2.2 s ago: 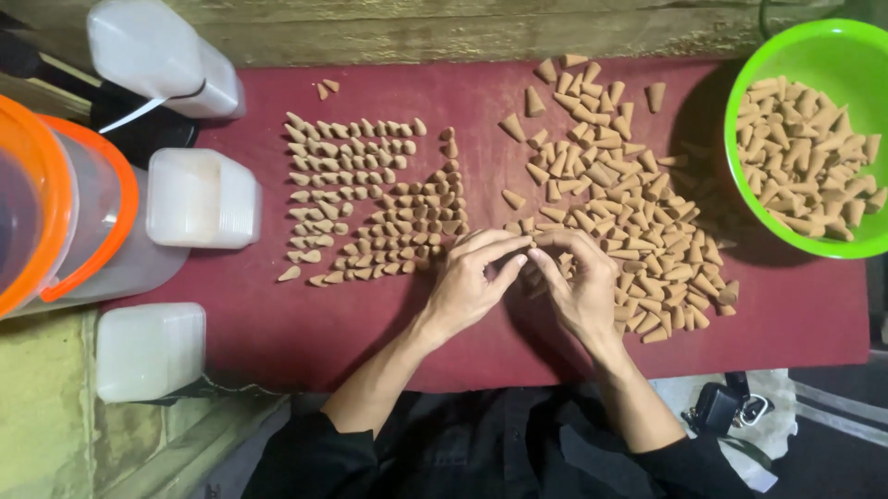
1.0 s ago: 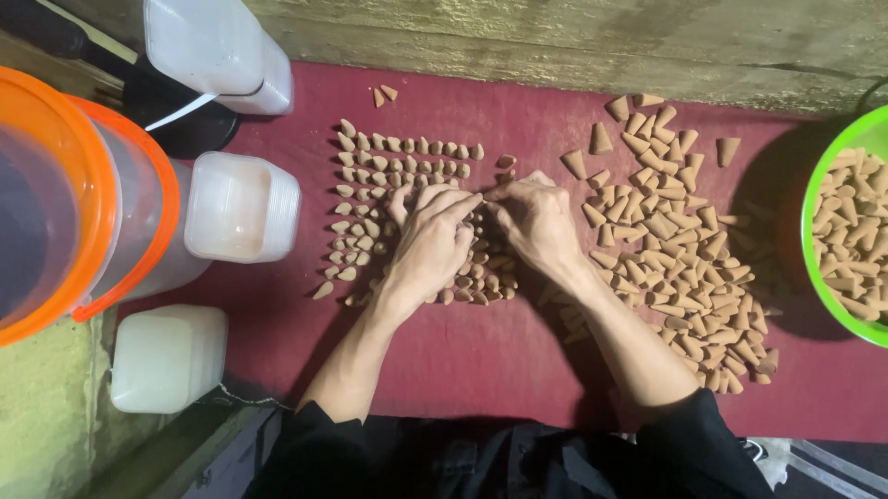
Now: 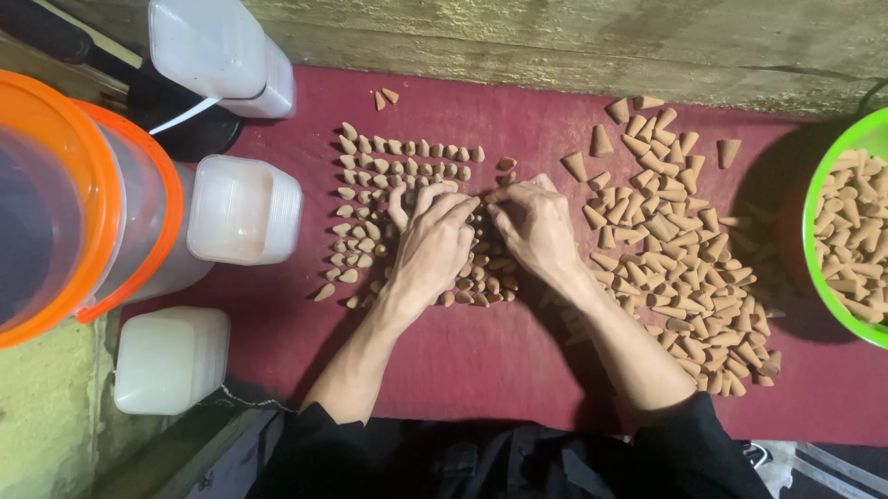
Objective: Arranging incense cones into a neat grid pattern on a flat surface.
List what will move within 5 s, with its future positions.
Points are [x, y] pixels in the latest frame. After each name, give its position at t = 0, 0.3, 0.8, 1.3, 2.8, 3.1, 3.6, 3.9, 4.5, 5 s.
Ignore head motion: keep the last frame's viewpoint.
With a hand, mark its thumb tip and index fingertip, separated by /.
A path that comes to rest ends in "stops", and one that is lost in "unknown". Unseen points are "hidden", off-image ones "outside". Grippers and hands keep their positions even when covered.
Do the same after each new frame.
tan incense cone: hidden hidden hidden hidden [825, 387] [754, 355] [697, 337] [646, 319] [499, 229] [462, 200]
left hand: [462, 223]/[477, 203] [478, 226]/[499, 204] [612, 300]/[633, 288] [696, 338]/[710, 323] [725, 340]/[741, 328] [708, 348]/[721, 335] [657, 337]/[671, 326] [612, 324]/[625, 307] [477, 246]/[495, 224] [445, 230]/[459, 200]
right hand: [497, 213]/[494, 204] [529, 229]/[529, 221] [658, 306]/[661, 297] [750, 351]/[764, 345] [787, 374]/[804, 375] [715, 354]/[729, 344] [657, 337]/[667, 325] [616, 316]/[626, 304] [496, 235]/[501, 222] [475, 204]/[473, 196]

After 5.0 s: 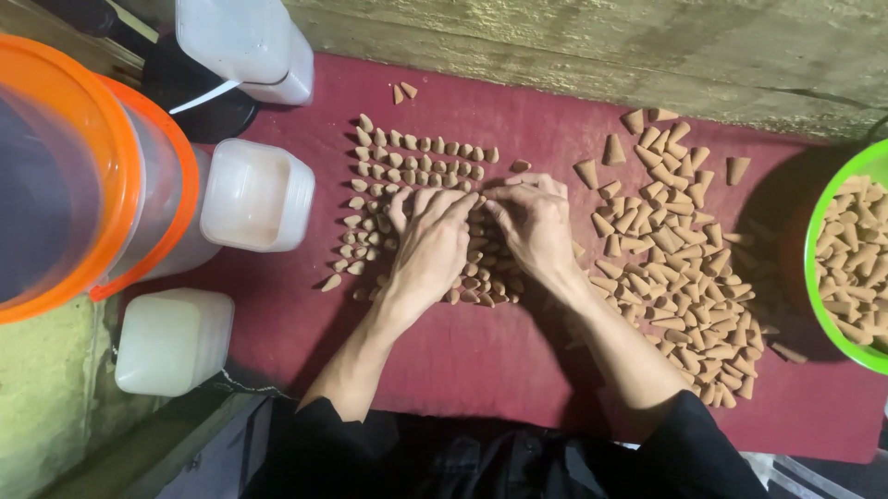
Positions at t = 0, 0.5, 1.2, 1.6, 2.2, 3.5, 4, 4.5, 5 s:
left hand: [460, 228]/[475, 199] [461, 227]/[473, 198] [461, 227]/[469, 200] [460, 227]/[467, 204] [461, 221]/[472, 195] [649, 304]/[651, 318] [640, 304]/[641, 318] [638, 302]/[640, 315] [648, 307]/[639, 317]
right hand: [492, 204]/[490, 196] [492, 204]/[488, 196] [487, 203]/[485, 197] [487, 206]/[486, 201] [506, 209]/[505, 203] [669, 320]/[682, 311] [661, 318]/[666, 315] [659, 317]/[666, 311] [663, 316]/[675, 310]

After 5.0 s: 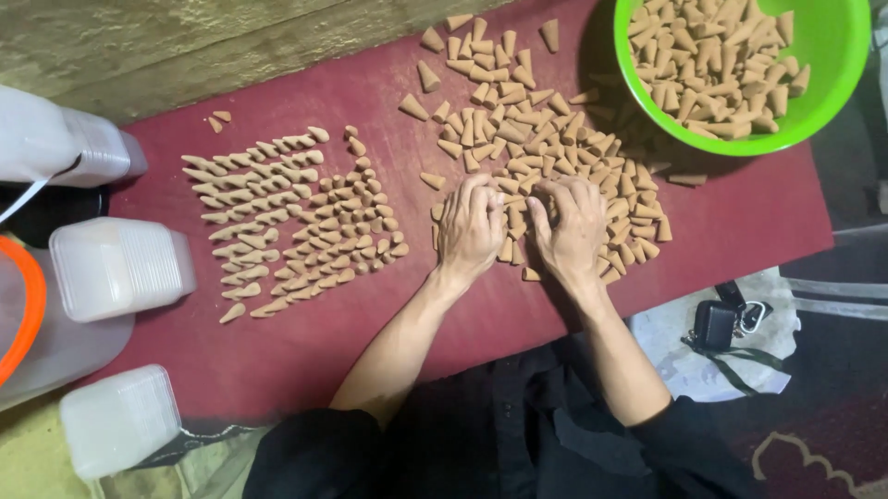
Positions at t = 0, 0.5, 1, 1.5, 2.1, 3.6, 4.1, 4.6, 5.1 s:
tan incense cone: hidden hidden hidden [518, 210] [533, 215] [324, 159] [328, 161] [328, 165] [327, 169]
left hand: [495, 198]/[493, 210] [520, 228]/[508, 210] [503, 210]/[500, 204] [504, 218]/[508, 209] [514, 219]/[525, 205] [303, 190]/[307, 164] [309, 192]/[311, 168] [328, 190]/[332, 161] [435, 231]/[446, 211]
right hand: [530, 200]/[539, 189] [554, 209]/[549, 207] [556, 217]/[545, 216] [515, 254]/[520, 233] [527, 227]/[533, 209] [332, 167]/[325, 159] [336, 168]/[326, 159] [374, 175]/[368, 162] [500, 215]/[498, 202]

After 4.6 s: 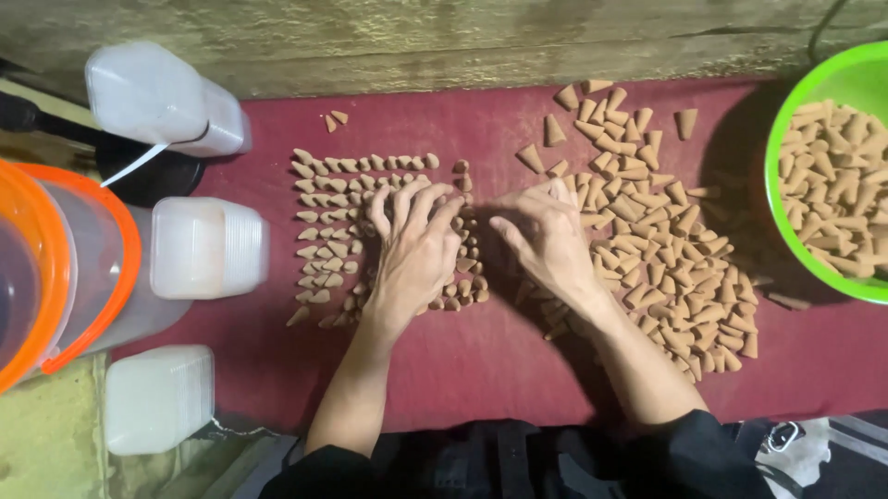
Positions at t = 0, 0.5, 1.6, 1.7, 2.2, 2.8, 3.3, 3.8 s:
tan incense cone: hidden hidden [612, 337] [612, 337] [611, 341] [620, 346] [536, 299] [451, 210]
left hand: [447, 230]/[458, 203] [547, 302]/[564, 285] [606, 342]/[600, 331] [604, 347]/[602, 331] [611, 354]/[612, 332] [622, 362]/[616, 340] [529, 301]/[529, 291] [439, 215]/[451, 208]
right hand: [494, 225]/[491, 210] [615, 301]/[618, 289] [612, 340]/[622, 328] [614, 341]/[624, 328] [607, 350]/[617, 350] [611, 338]/[611, 329] [530, 304]/[535, 286] [465, 217]/[465, 207]

